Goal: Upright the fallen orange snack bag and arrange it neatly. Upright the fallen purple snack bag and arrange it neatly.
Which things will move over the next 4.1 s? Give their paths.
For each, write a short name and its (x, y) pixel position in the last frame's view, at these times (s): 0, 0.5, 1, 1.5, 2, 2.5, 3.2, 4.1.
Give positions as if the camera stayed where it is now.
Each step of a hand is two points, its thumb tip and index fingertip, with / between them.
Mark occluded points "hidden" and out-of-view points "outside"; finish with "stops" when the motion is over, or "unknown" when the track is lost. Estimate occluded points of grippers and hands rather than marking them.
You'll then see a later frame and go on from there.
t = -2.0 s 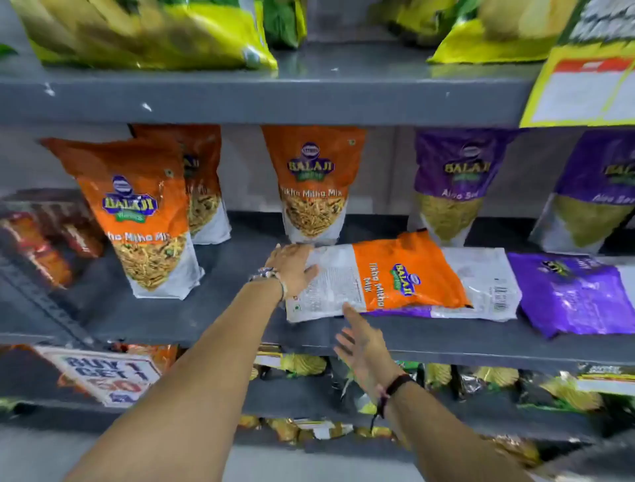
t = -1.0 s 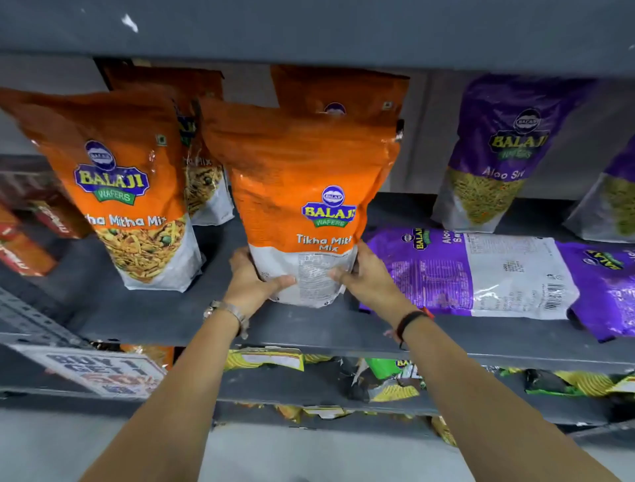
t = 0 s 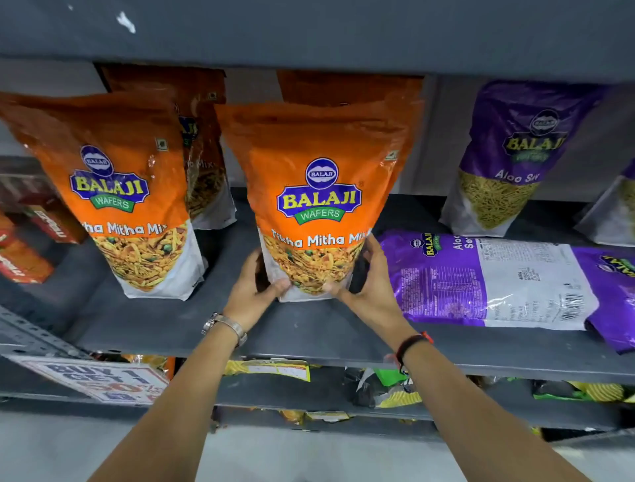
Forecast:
purple Aloo Sev snack bag: (483, 280) (483, 280) (439, 275) (442, 273) (477, 211) (504, 220) (500, 217) (516, 209)
left hand: (292, 277)/(271, 245) (294, 279)/(254, 253) (465, 324)/(469, 339) (488, 300)/(489, 295) (471, 253)/(476, 248) (445, 272)/(420, 246) (534, 298)/(460, 253) (524, 284)/(473, 244)
right hand: (320, 282)/(355, 235) (327, 281)/(363, 235) (513, 233)/(509, 218) (527, 274)/(515, 241) (511, 286)/(529, 261) (566, 267)/(544, 261) (558, 238)/(527, 226) (570, 266)/(592, 239)

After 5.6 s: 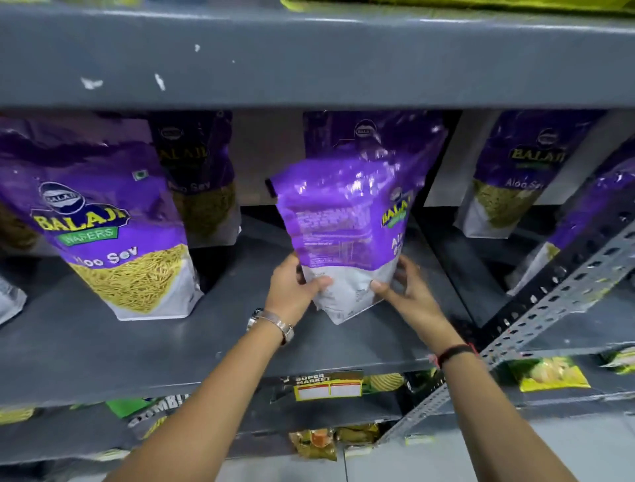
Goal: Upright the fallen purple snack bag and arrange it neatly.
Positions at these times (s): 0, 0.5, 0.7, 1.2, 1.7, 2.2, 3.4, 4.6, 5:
purple Aloo Sev snack bag: (99, 224) (99, 224) (99, 224) (99, 224) (99, 224) (99, 224) (113, 227) (193, 242) (176, 249)
purple Aloo Sev snack bag: (349, 229) (369, 222) (370, 229) (367, 225) (369, 219) (391, 233) (290, 288) stops
left hand: (331, 275)/(324, 257) (322, 281)/(297, 243) (328, 289)/(303, 262) (377, 315)/(336, 259) (343, 300)/(322, 265) (353, 322)/(338, 286) (146, 319)/(127, 279) (183, 338)/(163, 312) (148, 340)/(119, 293)
right hand: (369, 284)/(383, 254) (378, 285)/(388, 276) (405, 260)/(377, 258) (402, 253)/(379, 241) (365, 312)/(384, 268) (385, 322)/(406, 284) (172, 319)/(202, 273) (216, 335)/(236, 300) (207, 332)/(246, 296)

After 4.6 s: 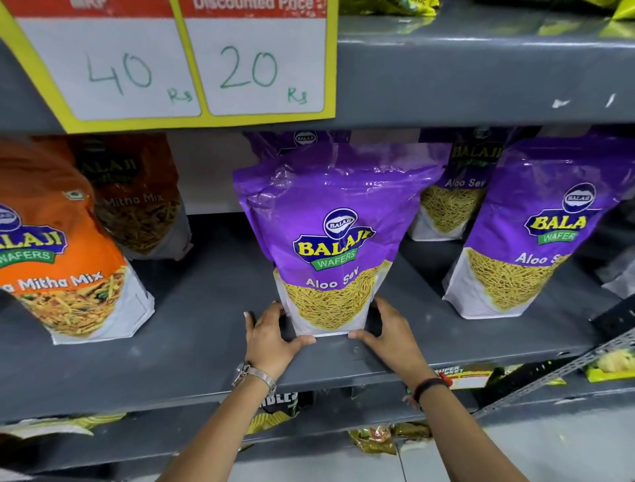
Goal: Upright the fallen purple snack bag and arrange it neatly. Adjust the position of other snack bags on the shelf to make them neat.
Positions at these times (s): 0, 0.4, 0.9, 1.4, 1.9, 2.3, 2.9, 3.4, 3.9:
orange Balaji snack bag: (55, 248) (55, 248) (55, 248) (73, 245) (116, 254) (123, 257) (115, 258) stops
left hand: (314, 336)/(287, 311) (294, 338)/(259, 294) (83, 353)/(9, 323) (88, 341)/(65, 305) (106, 357)/(85, 313) (104, 355)/(88, 322) (36, 357)/outside outside outside
right hand: (347, 333)/(358, 298) (358, 328)/(391, 294) (167, 342)/(193, 292) (112, 340)/(138, 302) (145, 353)/(172, 309) (146, 354)/(174, 311) (106, 361)/(127, 334) outside outside

